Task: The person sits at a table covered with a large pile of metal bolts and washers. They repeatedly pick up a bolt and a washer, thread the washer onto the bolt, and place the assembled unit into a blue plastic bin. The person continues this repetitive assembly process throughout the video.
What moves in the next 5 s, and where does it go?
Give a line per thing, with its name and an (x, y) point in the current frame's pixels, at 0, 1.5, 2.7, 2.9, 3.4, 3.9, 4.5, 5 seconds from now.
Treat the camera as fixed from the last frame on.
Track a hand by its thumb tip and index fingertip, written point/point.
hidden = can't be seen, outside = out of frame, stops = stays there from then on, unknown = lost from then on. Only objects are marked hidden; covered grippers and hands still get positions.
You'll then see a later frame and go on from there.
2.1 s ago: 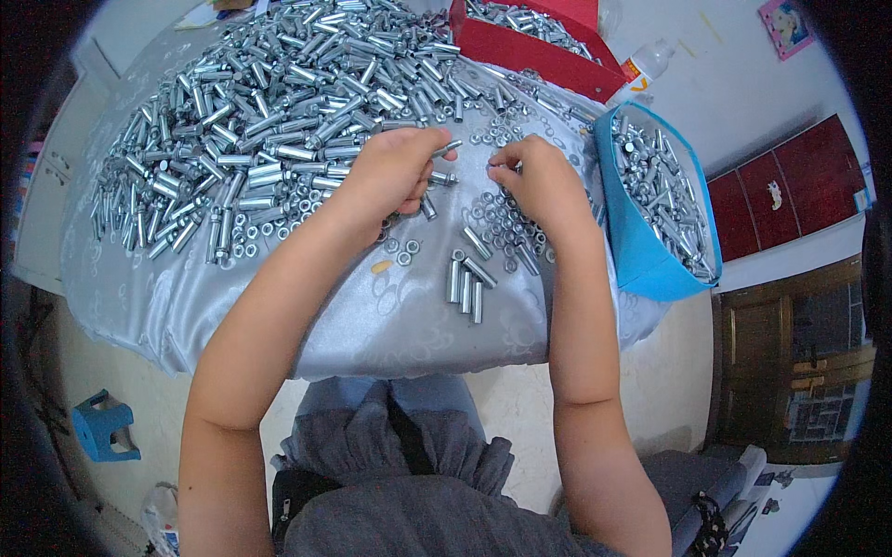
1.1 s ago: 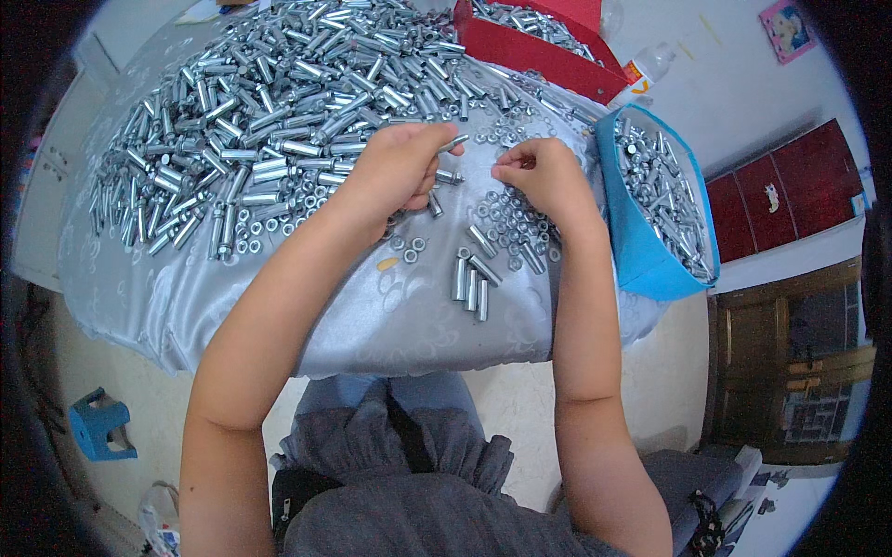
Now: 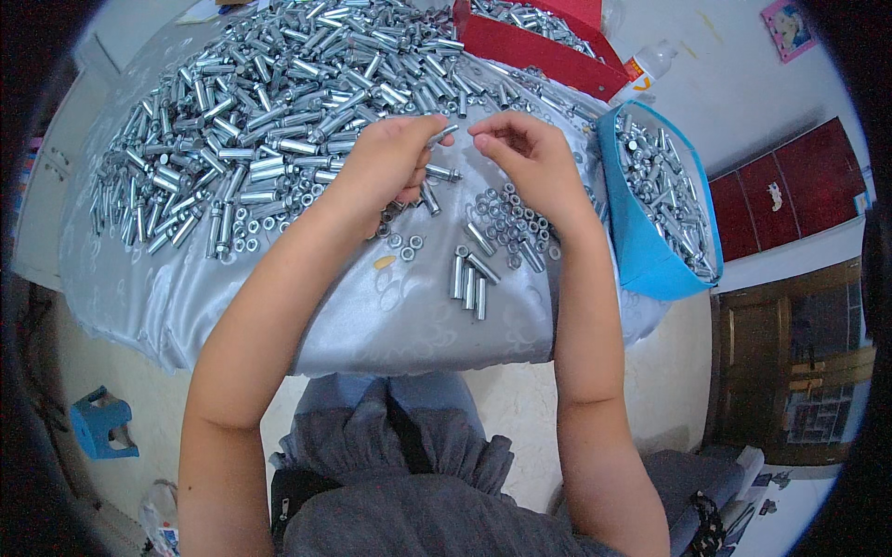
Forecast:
silver expansion bolt: (438, 136) (441, 148) (445, 143) (435, 140) (430, 137) (437, 146) (452, 156) (442, 154)
small metal washer: hidden hidden hidden hidden (522, 162) (512, 156) (469, 153) (454, 148)
left hand: (445, 119)/(450, 146) (447, 128)/(448, 152) (464, 123)/(458, 150) (457, 119)/(451, 146) (439, 119)/(447, 144) (449, 128)/(456, 151) (455, 144)/(461, 166) (448, 141)/(452, 165)
right hand: (479, 147)/(480, 138) (471, 144)/(467, 128) (464, 150)/(461, 127) (480, 151)/(473, 131) (528, 179)/(535, 167) (520, 162)/(526, 162) (478, 156)/(474, 180) (469, 159)/(466, 149)

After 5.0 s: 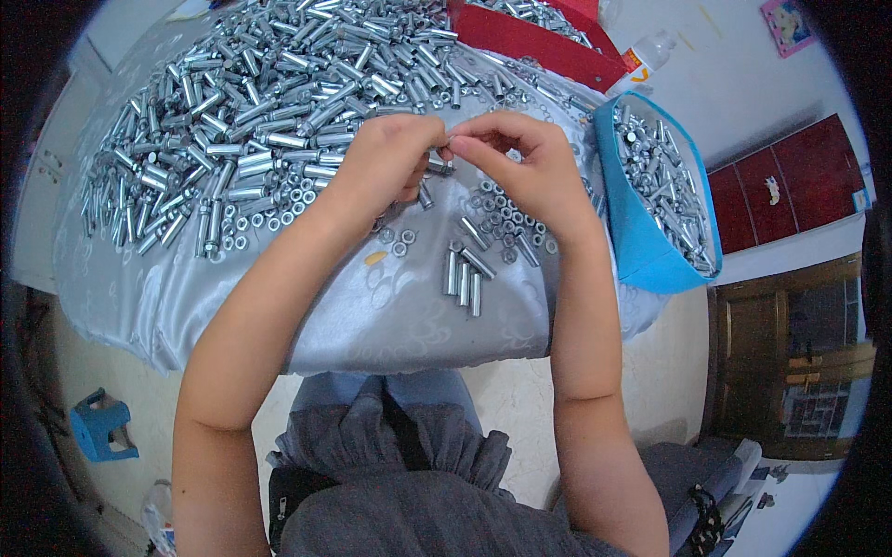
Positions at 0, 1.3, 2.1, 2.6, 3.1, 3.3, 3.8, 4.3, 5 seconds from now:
silver hex nut: hidden hidden (486, 184) (475, 178) (469, 152) (472, 124) (453, 129) stops
left hand: (441, 132)/(445, 157) (442, 130)/(445, 155) (443, 116)/(449, 141) (443, 116)/(447, 140) (445, 121)/(448, 142) (446, 118)/(446, 140) (430, 96)/(442, 128) (430, 89)/(438, 125) (432, 93)/(434, 131)
right hand: (463, 150)/(460, 140) (469, 141)/(464, 139) (494, 194)/(500, 179) (479, 182)/(487, 172) (479, 165)/(483, 150) (474, 140)/(477, 119) (463, 143)/(462, 112) (458, 146)/(457, 114) (458, 162)/(460, 137)

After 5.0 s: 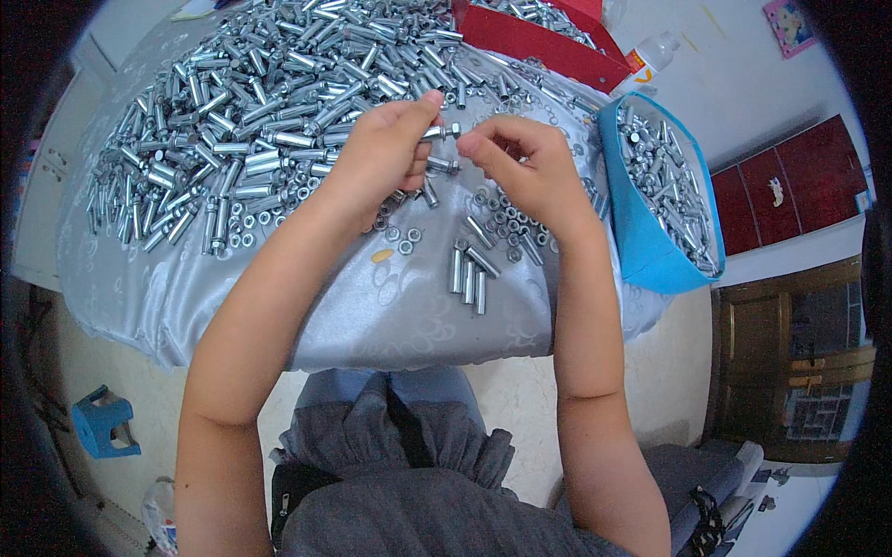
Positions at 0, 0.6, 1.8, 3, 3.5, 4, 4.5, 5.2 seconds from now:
silver expansion bolt: (433, 132) (432, 133) (437, 143) (439, 145) (443, 142) (456, 229) hidden hidden
left hand: (437, 94)/(440, 131) (438, 97)/(436, 126) (447, 106)/(444, 134) (445, 109)/(444, 141) (448, 102)/(448, 135) (472, 249)/(463, 240) (286, 42)/(284, 50) (331, 84)/(328, 75)
right hand: (463, 161)/(466, 137) (461, 150)/(466, 137) (466, 161)/(472, 120) (464, 171)/(468, 138) (463, 156)/(467, 136) (494, 117)/(494, 118) (499, 118)/(500, 118) (451, 194)/(450, 176)

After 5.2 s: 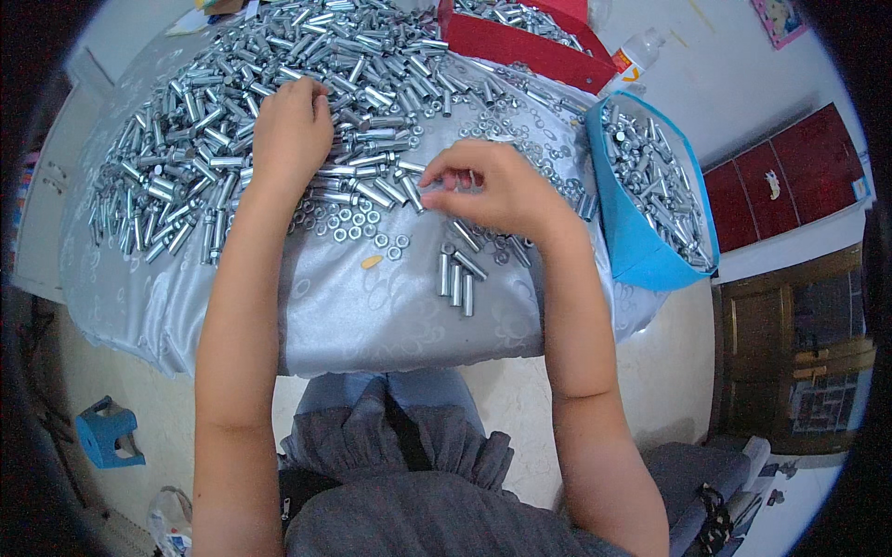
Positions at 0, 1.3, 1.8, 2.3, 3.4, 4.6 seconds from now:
silver expansion bolt: hidden hidden hidden (276, 80) (433, 118) (429, 141)
left hand: (319, 97)/(316, 88) (251, 96)/(278, 74) (265, 91)/(277, 82) (265, 92)/(276, 84) (419, 114)/(413, 112) (448, 127)/(444, 137)
right hand: (436, 200)/(435, 182) (418, 202)/(411, 185) (419, 201)/(412, 184) (416, 204)/(414, 186) (448, 137)/(453, 122) (428, 160)/(427, 122)

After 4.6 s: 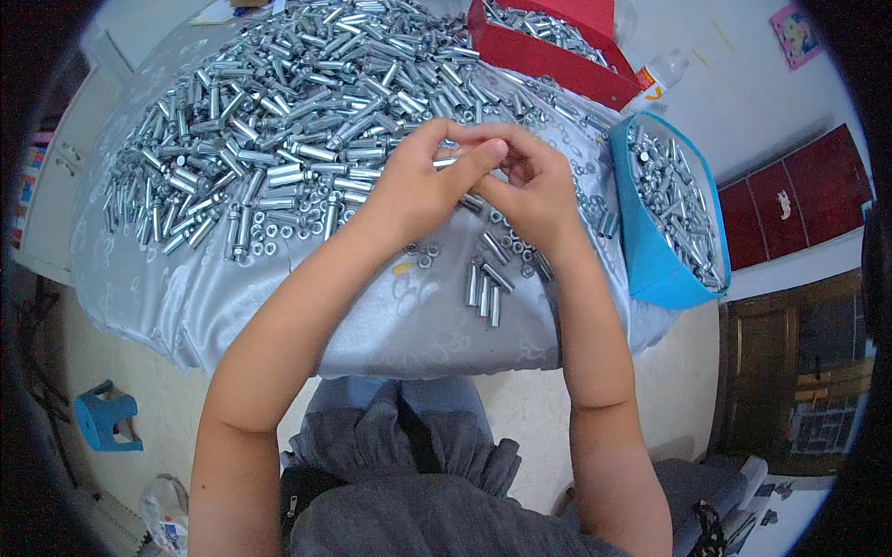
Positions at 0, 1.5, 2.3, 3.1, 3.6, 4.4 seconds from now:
silver expansion bolt: (467, 153) (441, 143) (457, 152) (446, 161) (455, 150) (445, 148)
small metal washer: hidden (496, 202) (473, 152) (466, 158) (471, 143) hidden
left hand: (487, 141)/(480, 149) (456, 119)/(455, 142) (462, 137)/(464, 157) (460, 142)/(445, 158) (469, 116)/(467, 159) (459, 121)/(456, 149)
right hand: (466, 172)/(466, 134) (507, 215)/(504, 196) (476, 165)/(482, 155) (475, 166)/(480, 157) (478, 152)/(477, 142) (525, 186)/(525, 169)

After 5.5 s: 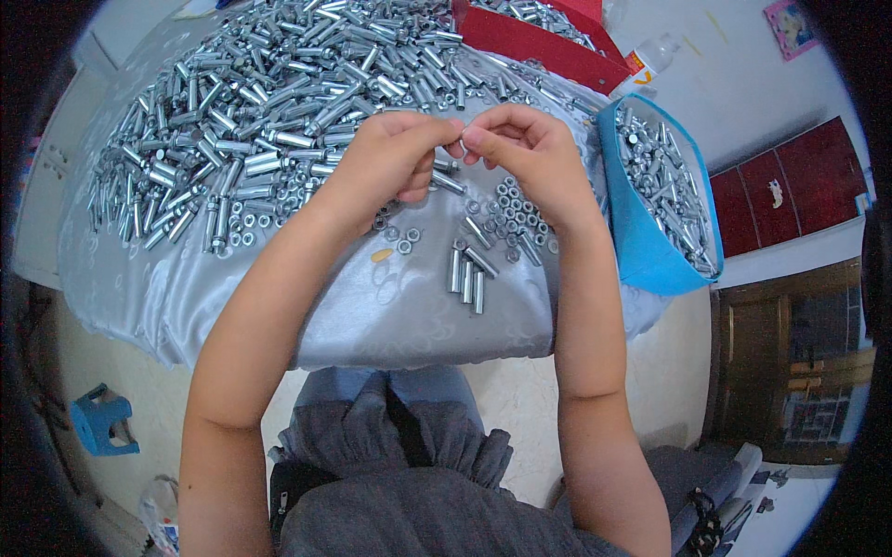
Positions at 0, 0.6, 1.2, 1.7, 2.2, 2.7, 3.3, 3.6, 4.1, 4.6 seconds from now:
silver hex nut: hidden hidden hidden hidden (497, 179) (472, 145) (458, 137) stops
left hand: (455, 125)/(454, 155) (448, 119)/(451, 152) (453, 123)/(450, 151) (451, 125)/(460, 144) (456, 127)/(450, 156) (455, 128)/(452, 154) (446, 117)/(441, 144) (435, 100)/(442, 129) stops
right hand: (473, 135)/(468, 135) (468, 139)/(463, 132) (466, 141)/(461, 133) (504, 176)/(519, 171) (504, 187)/(527, 186) (482, 155)/(493, 152) (466, 148)/(466, 133) (464, 147)/(465, 141) (462, 153)/(463, 128) (460, 156)/(463, 140)

